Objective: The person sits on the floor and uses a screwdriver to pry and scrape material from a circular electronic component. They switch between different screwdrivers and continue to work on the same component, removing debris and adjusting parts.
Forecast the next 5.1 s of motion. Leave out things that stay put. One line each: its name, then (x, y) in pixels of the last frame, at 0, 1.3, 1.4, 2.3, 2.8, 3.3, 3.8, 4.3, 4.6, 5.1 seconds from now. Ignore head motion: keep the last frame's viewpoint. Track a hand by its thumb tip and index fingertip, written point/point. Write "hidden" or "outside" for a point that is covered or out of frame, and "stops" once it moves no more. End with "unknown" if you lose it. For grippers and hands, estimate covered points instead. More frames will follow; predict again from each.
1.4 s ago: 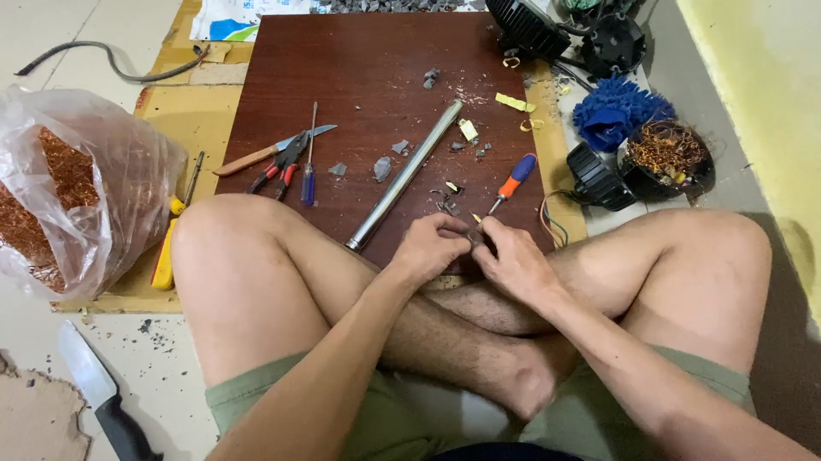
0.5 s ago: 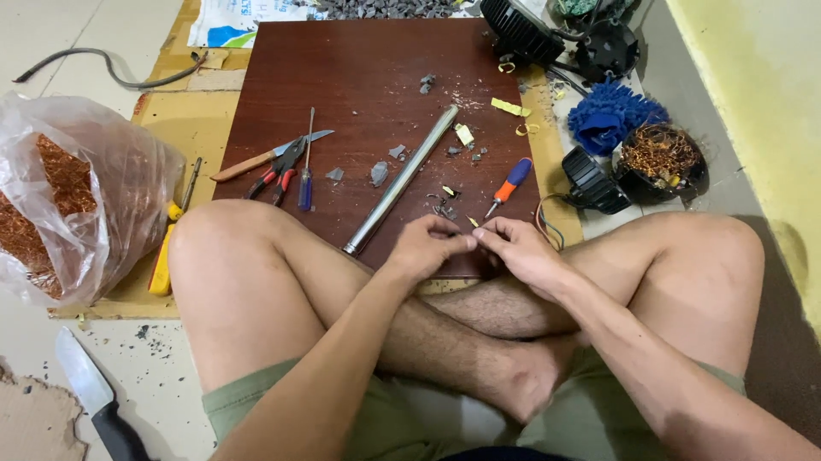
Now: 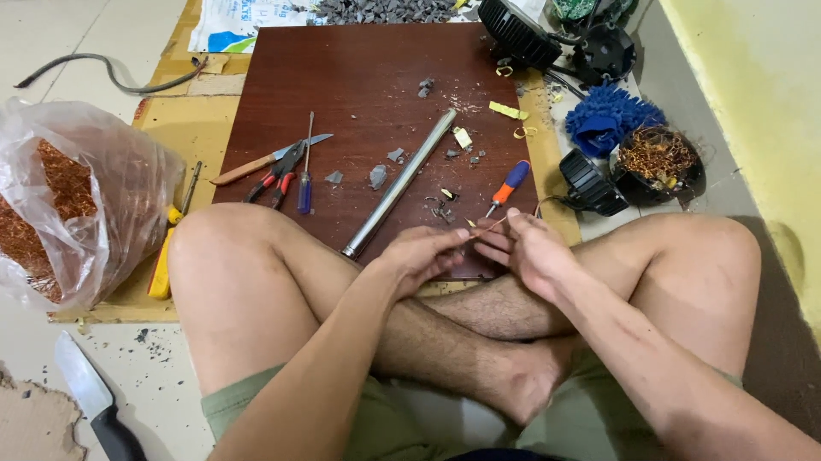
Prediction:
small black coil core: (463, 239) (459, 235) (468, 250) (449, 245) (444, 230) (464, 247) (453, 250) (453, 248) (460, 259) (455, 251)
strand of copper wire: (489, 227) (488, 239) (502, 239) (489, 221) (485, 218) (487, 224) (477, 222) (473, 235) (468, 249) (477, 242)
left hand: (464, 235)/(455, 242) (456, 226)/(462, 225) (470, 246)/(476, 250) (446, 238)/(443, 243) (437, 222)/(438, 232) (462, 238)/(463, 243) (453, 248)/(451, 257) (449, 242)/(450, 248) (458, 262)/(454, 255) (464, 260)/(462, 266)
right hand: (514, 206)/(503, 216) (536, 203)/(532, 215) (555, 184)/(551, 200) (486, 223)/(494, 242) (533, 176)/(533, 201) (477, 257)/(476, 216) (490, 202)/(492, 210) (454, 239)/(468, 243) (466, 264)/(464, 262) (487, 237)/(495, 250)

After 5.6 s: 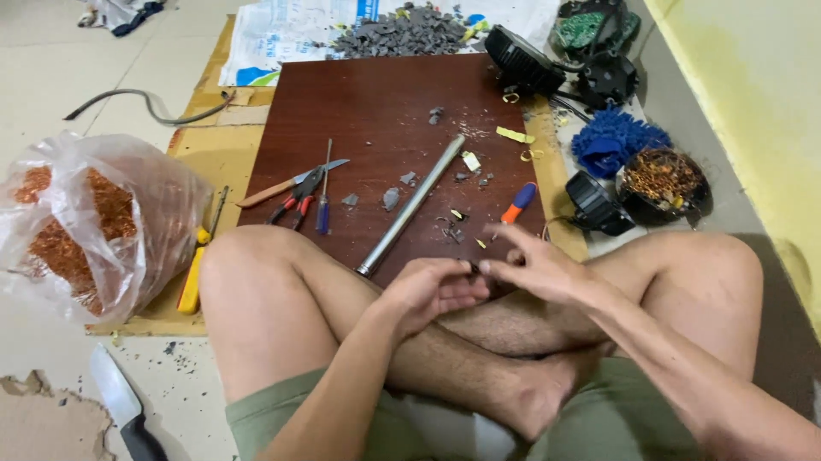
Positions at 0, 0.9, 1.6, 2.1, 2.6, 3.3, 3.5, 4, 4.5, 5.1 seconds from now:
small black coil core: (471, 268) (445, 237) (449, 247) (468, 274) (451, 263) (443, 246) (440, 249) (442, 252) (443, 254) (495, 251)
strand of copper wire: (504, 260) (490, 233) (484, 246) (483, 286) (505, 275) (573, 237) (638, 206) (684, 175) stops
left hand: (468, 265)/(471, 270) (427, 228)/(431, 234) (443, 240)/(442, 246) (462, 273)/(466, 268) (444, 256)/(452, 263) (439, 258)/(445, 237) (437, 259)/(443, 243) (434, 260)/(445, 246) (434, 262)/(447, 247) (492, 259)/(490, 248)
right hand: (486, 271)/(484, 232) (489, 211)/(495, 236) (474, 239)/(479, 220) (480, 277)/(480, 289) (493, 259)/(497, 271) (574, 203)/(576, 217) (629, 172)/(630, 179) (692, 188)/(700, 159) (695, 162)/(731, 125) (502, 262)/(498, 248)

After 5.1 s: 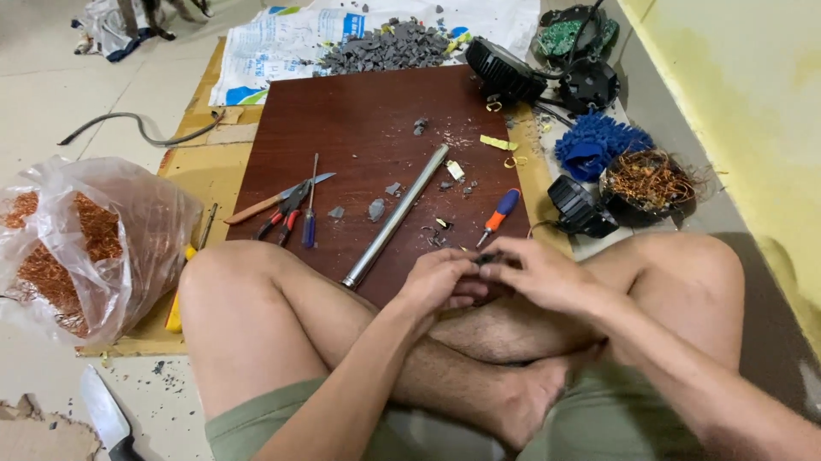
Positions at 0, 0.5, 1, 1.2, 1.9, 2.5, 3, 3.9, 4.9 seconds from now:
small black coil core: (482, 260) (316, 236) stops
silver metal tube: (396, 215) (396, 215) (394, 207) (386, 201) (296, 190) (307, 184) (296, 182) stops
round black housing with green circuit board: (580, 209) (580, 209) (556, 197) (551, 202) (541, 197) (520, 189) stops
blue microfiber duster mitt: (599, 146) (599, 146) (599, 146) (599, 146) (599, 146) (584, 148) (551, 89) (426, 157) (367, 271)
orange and blue screwdriver: (498, 216) (498, 216) (498, 216) (498, 216) (498, 216) (498, 216) (454, 215) (336, 208) (326, 196)
left hand: (475, 269)/(475, 257) (422, 273)/(417, 268) (365, 256)/(361, 258) (359, 251)/(354, 251) (314, 206)/(299, 219) (341, 225)/(323, 205) (458, 256)/(461, 244) (333, 222)/(336, 209) (329, 211)/(326, 198)
right hand: (483, 272)/(481, 258) (627, 161)/(651, 155) (590, 183)/(568, 203) (577, 201)/(572, 209) (559, 208)/(562, 219) (569, 170)/(594, 163) (614, 79)/(625, 68) (440, 181)/(440, 150) (397, 317)/(373, 297)

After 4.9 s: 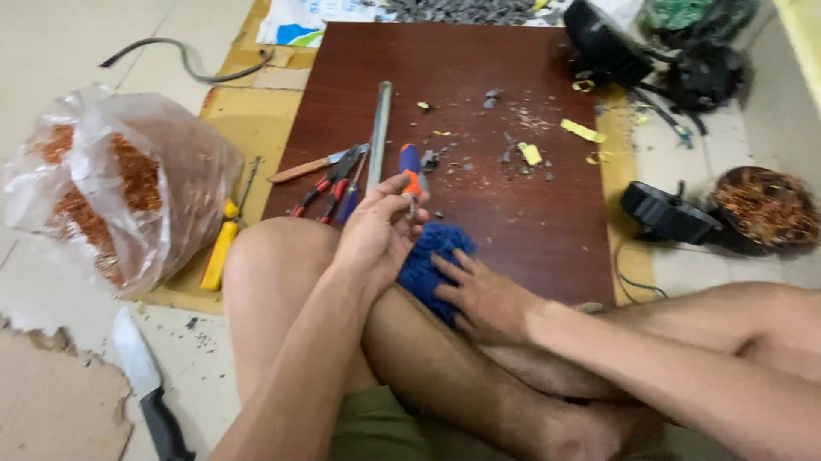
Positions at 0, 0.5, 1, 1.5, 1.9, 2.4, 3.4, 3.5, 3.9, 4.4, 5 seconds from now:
round black housing with green circuit board: (667, 214) (667, 214) (667, 214) (667, 214) (692, 218) (586, 252) (576, 259) (571, 266) (564, 281) (561, 289) (558, 293)
blue microfiber duster mitt: (436, 265) (478, 142) (550, 87) (697, 126) stops
orange and blue screwdriver: (410, 181) (407, 177) (408, 189) (465, 217) (535, 249) (378, 168) (390, 218) stops
thin blue-handled screwdriver: (355, 183) (355, 183) (355, 183) (355, 183) (355, 183) (356, 180) (356, 173) (386, 168) (477, 278) (487, 281) hidden
left hand: (406, 195)/(403, 176) (407, 197)/(406, 177) (406, 204)/(406, 184) (454, 231)/(462, 213) (517, 268)/(528, 253) (368, 190)/(378, 179) (368, 188)/(353, 188) (379, 180)/(370, 184) (469, 282)/(475, 279) (476, 295)/(478, 302) (478, 293)/(481, 292)
right hand: (461, 320)/(437, 293) (484, 192)/(490, 175) (551, 115)/(560, 103) (672, 215)/(649, 211) (699, 215)/(694, 223) (599, 228)/(627, 212) (605, 219)/(597, 209) (601, 220)/(594, 215) (572, 218)/(565, 217) (559, 225)/(554, 234) (554, 228)/(549, 232)

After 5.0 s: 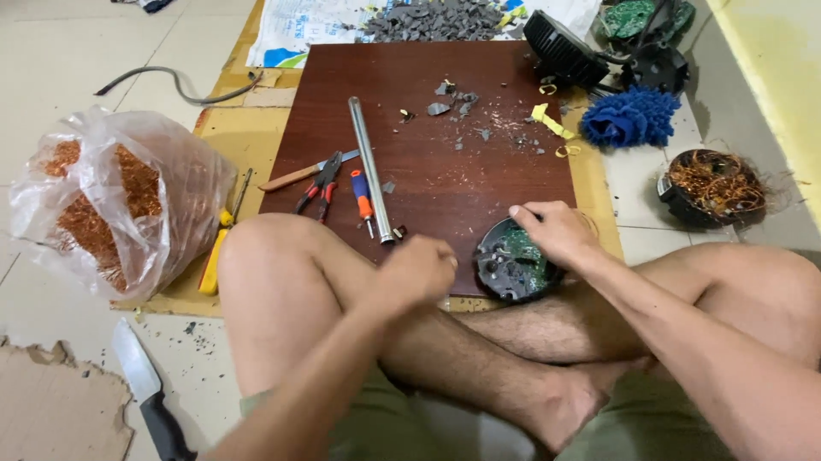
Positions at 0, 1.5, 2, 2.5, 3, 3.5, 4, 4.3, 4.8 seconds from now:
round black housing with green circuit board: (517, 259) (520, 256) (530, 252) (531, 252) (532, 251) (530, 248) (518, 250) (515, 257) (522, 256)
thin blue-handled screwdriver: hidden hidden (505, 281) (496, 279) (504, 281) (498, 268) (472, 255) (452, 267) (469, 255)
left hand: (447, 266)/(451, 269) (476, 304)/(474, 292) (501, 316)/(499, 288) (489, 283)/(489, 272) (501, 284)/(498, 273) (492, 288)/(494, 269) (466, 265)/(472, 263) (438, 278)/(455, 270) (451, 267)/(462, 261)
right hand: (515, 210)/(513, 217) (516, 211)/(516, 214) (541, 206)/(545, 216) (535, 209)/(538, 211) (537, 210)/(536, 212) (540, 207)/(539, 210) (519, 213)/(518, 214) (516, 215)/(514, 215) (515, 214)/(512, 222)

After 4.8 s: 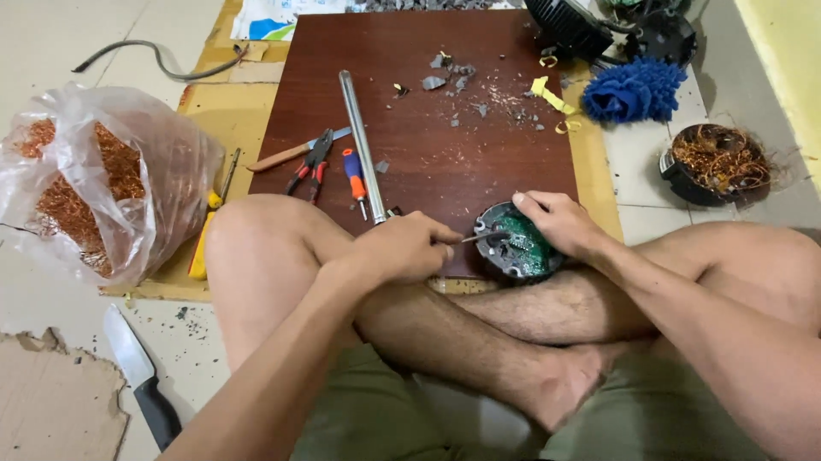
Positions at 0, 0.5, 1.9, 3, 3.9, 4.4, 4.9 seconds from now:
round black housing with green circuit board: (517, 241) (511, 243) (521, 236) (494, 250) (492, 251) (494, 248) (530, 235)
thin blue-handled screwdriver: (462, 241) (440, 233) (469, 246) (465, 262) (484, 272) (464, 262) (471, 247)
left hand: (444, 254)/(455, 247) (419, 244)/(434, 239) (455, 265)/(465, 251) (460, 301)/(466, 299) (490, 312)/(487, 304) (461, 288)/(459, 271) (464, 268)/(467, 257)
right hand: (510, 198)/(507, 206) (506, 200)/(502, 208) (548, 201)/(553, 212) (505, 213)/(498, 212) (516, 215)/(517, 219) (519, 207)/(525, 210) (547, 174)/(568, 179)

